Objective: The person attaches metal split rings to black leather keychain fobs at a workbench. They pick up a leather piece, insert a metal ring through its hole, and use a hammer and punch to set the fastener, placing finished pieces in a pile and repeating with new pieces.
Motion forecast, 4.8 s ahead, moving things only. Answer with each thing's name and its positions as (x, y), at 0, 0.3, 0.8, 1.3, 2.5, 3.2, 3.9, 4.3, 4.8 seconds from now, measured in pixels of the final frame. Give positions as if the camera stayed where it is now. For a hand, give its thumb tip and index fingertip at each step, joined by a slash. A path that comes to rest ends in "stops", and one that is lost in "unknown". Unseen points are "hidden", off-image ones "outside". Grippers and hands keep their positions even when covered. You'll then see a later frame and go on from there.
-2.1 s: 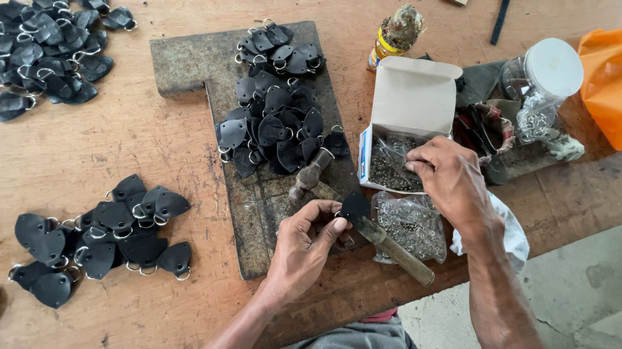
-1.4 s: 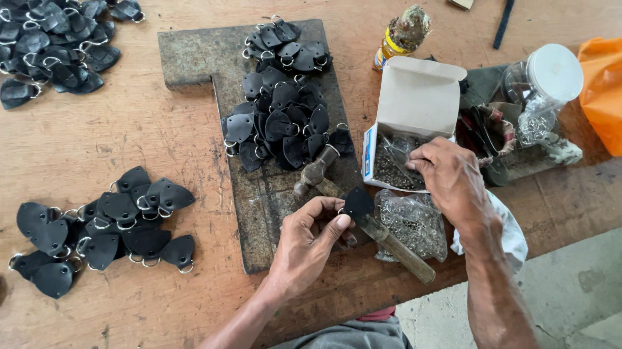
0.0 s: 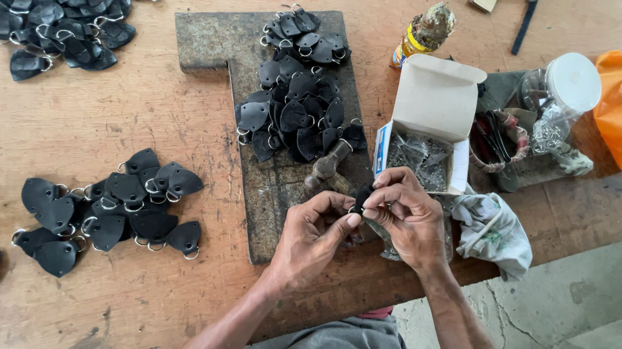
ball-peen hammer with wooden handle: (354, 197) (354, 197) (354, 197) (354, 197) (354, 197) (363, 209) (399, 253) (435, 246) (382, 261)
cylindrical metal punch: hidden hidden (314, 208) (313, 202) (278, 226) (295, 242) (308, 253) (309, 253) (301, 236)
black leather fob with metal ring: (362, 200) (367, 212) (374, 236) (343, 244) (299, 250) (299, 253) hidden hidden hidden
left hand: (358, 218)/(356, 213) (364, 230)/(358, 218) (370, 244)/(367, 232) (308, 214)/(297, 208) (294, 241)/(293, 232) (301, 249)/(299, 236) (306, 255)/(307, 238) (309, 253)/(309, 239) (302, 247)/(309, 232)
right hand: (363, 213)/(367, 205) (366, 226)/(377, 215) (384, 246)/(388, 239) (352, 247)/(351, 231) (305, 267)/(304, 212) (352, 213)/(369, 183) (401, 266)/(392, 245) (443, 269)/(429, 245) (398, 287)/(384, 242)

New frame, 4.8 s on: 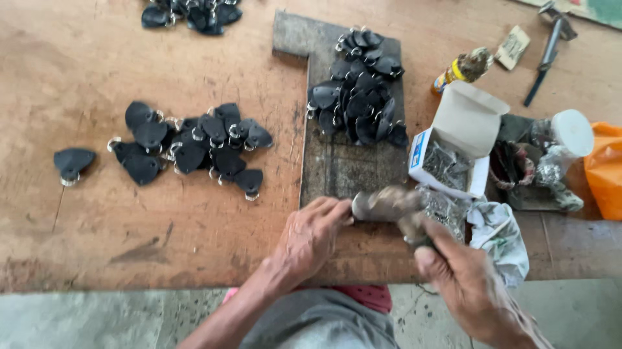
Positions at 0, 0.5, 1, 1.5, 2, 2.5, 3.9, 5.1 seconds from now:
ball-peen hammer with wooden handle: (416, 231) (389, 198) (385, 204) (384, 198) stops
cylindrical metal punch: (354, 195) (350, 179) (344, 187) stops
black leather fob with metal ring: hidden (341, 212) (336, 222) (352, 231) (291, 204) (231, 178) stops
left hand: (342, 215)/(352, 201) (335, 191)/(341, 170) (324, 227)/(334, 210) (333, 244)/(333, 239) (259, 179)/(263, 171) (323, 139)/(324, 116) (386, 215)/(394, 209) (367, 222)/(390, 210)
right hand: (423, 258)/(413, 223) (382, 210)/(386, 175) (375, 215)/(382, 180) (372, 220)/(375, 195) (362, 216)/(360, 197) (357, 214)/(355, 194) (433, 231)/(432, 225) (435, 232)/(434, 225)

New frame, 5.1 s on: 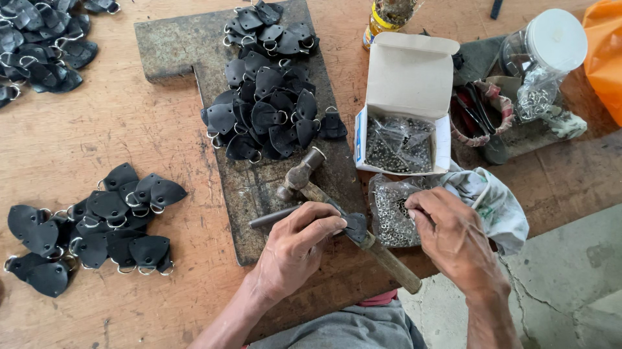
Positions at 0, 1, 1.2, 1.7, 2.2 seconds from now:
black leather fob with metal ring: (355, 227) (349, 239) (346, 240) (343, 243) (342, 242)
left hand: (325, 237)/(342, 221) (331, 254)/(336, 228) (327, 253)/(333, 226) (321, 254)/(329, 226) (308, 244)/(324, 226)
right hand: (412, 215)/(409, 207) (348, 226)/(344, 220) (343, 224)/(339, 218) stops

